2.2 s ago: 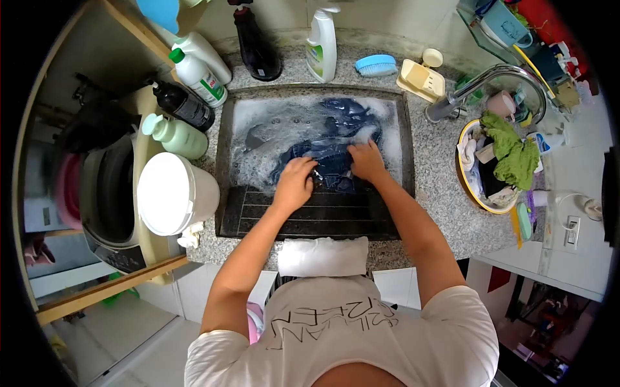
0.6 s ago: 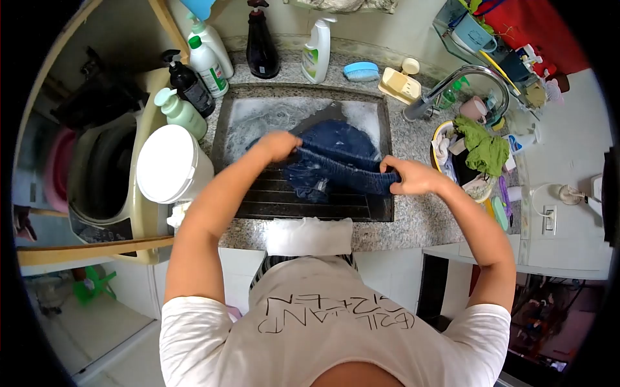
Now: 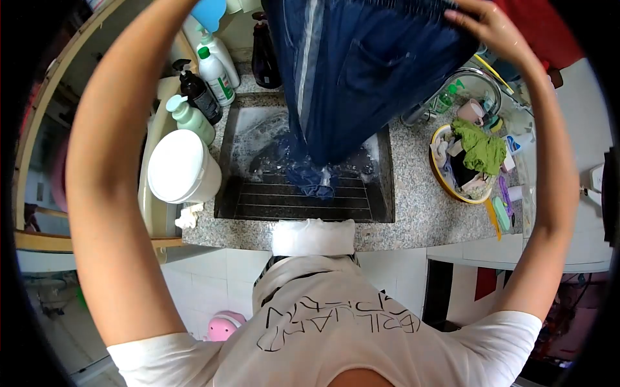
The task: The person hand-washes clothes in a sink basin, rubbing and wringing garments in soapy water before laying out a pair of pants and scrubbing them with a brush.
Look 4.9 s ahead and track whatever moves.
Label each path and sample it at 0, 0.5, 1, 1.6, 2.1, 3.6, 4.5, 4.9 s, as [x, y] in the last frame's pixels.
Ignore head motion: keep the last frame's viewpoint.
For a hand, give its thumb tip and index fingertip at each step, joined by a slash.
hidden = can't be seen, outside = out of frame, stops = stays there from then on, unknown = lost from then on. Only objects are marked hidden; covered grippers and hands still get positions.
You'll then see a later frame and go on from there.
blue denim pants: hidden hidden [337, 94] [313, 144] [235, 30] [280, 171] stops

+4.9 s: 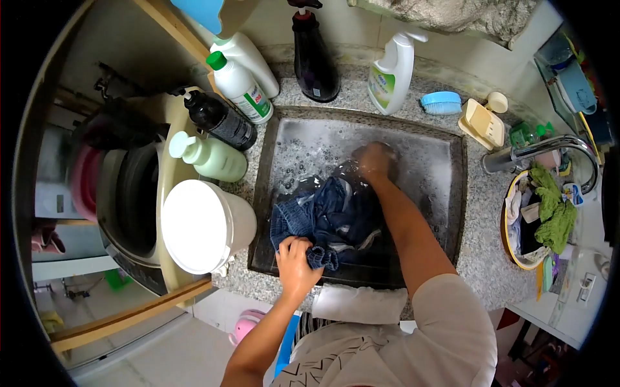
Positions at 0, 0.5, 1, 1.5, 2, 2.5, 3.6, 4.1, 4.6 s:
blue denim pants: [325, 223] [323, 227] [327, 224] [327, 226] [329, 227] [328, 227] [326, 236] [328, 226] [328, 226]
right hand: [361, 153]/[366, 151] [359, 189]/[361, 188] [382, 207]/[382, 204] [387, 214]/[387, 210] stops

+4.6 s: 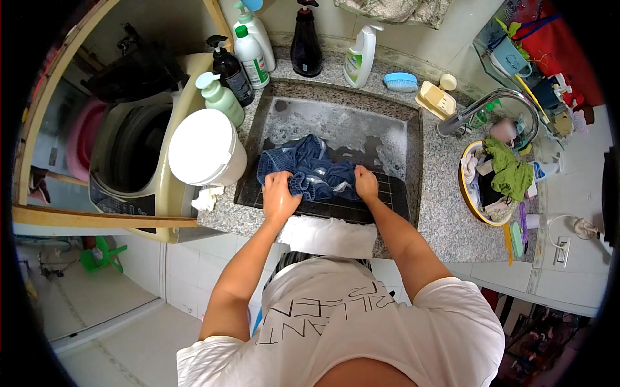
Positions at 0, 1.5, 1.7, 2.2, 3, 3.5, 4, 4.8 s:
blue denim pants: [306, 170] [305, 170] [306, 170] [298, 161] stops
right hand: [357, 167]/[356, 168] [356, 167]/[356, 168] [356, 167]/[357, 168] [344, 131]/[345, 124] [341, 122]/[341, 122] [336, 124]/[340, 122] stops

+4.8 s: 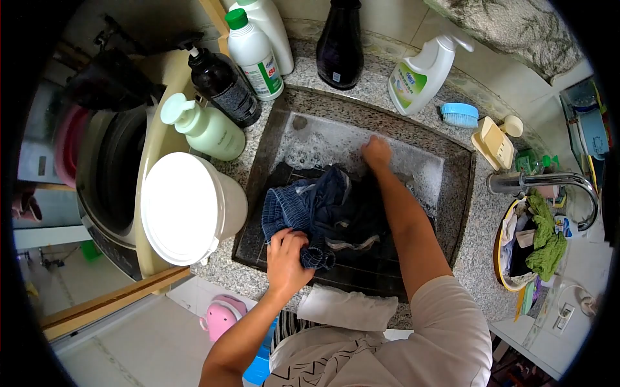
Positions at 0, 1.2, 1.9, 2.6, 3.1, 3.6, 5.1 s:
blue denim pants: [317, 214] [318, 218] [353, 237] [457, 177] [458, 161] [458, 142] hidden
left hand: [306, 264]/[304, 243] [308, 260]/[307, 242] [328, 286]/[341, 271] [380, 160]/[365, 137] unknown
right hand: [364, 145]/[371, 142] [352, 169]/[353, 169] [368, 184]/[369, 171] [564, 105]/[557, 79] unknown

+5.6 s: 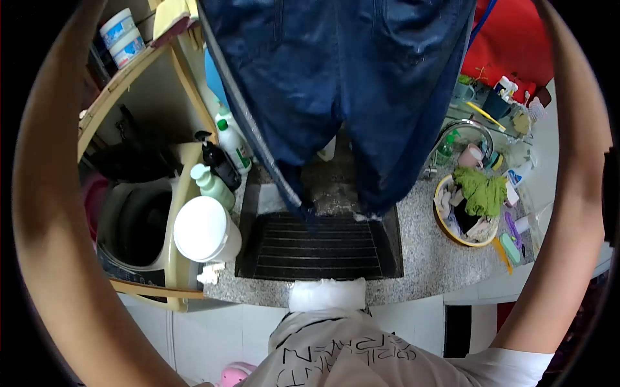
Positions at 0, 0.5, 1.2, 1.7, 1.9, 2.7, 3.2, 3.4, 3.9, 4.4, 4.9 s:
blue denim pants: hidden [321, 73] [331, 181] [326, 236] [327, 235] [318, 239] stops
blue scrub brush: [365, 145] [365, 145] [365, 145] [365, 145] [365, 145] [359, 144] [325, 186] [325, 188] [325, 193] [320, 212] [301, 235]

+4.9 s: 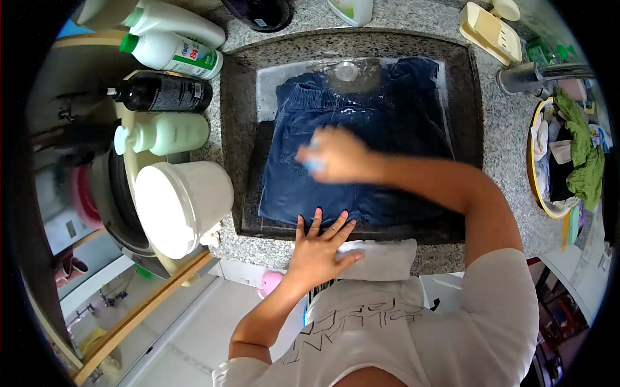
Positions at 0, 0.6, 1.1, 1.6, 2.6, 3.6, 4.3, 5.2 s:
blue scrub brush: [323, 158] [359, 69] [360, 173] [383, 110] [343, 102] [361, 73] [305, 124] [354, 75]
left hand: [360, 257]/[350, 224] [360, 256]/[351, 222] [383, 252]/[371, 219] [381, 252]/[371, 222] [412, 256]/[405, 220] [396, 256]/[391, 227] [316, 244]/[306, 221] [349, 241]/[336, 217]
right hand: [323, 162]/[314, 152] [345, 80]/[332, 66] [356, 172]/[349, 156] [367, 133]/[358, 121] [338, 120]/[330, 94] [351, 86]/[346, 64] [294, 141]/[288, 127] [344, 84]/[338, 64]

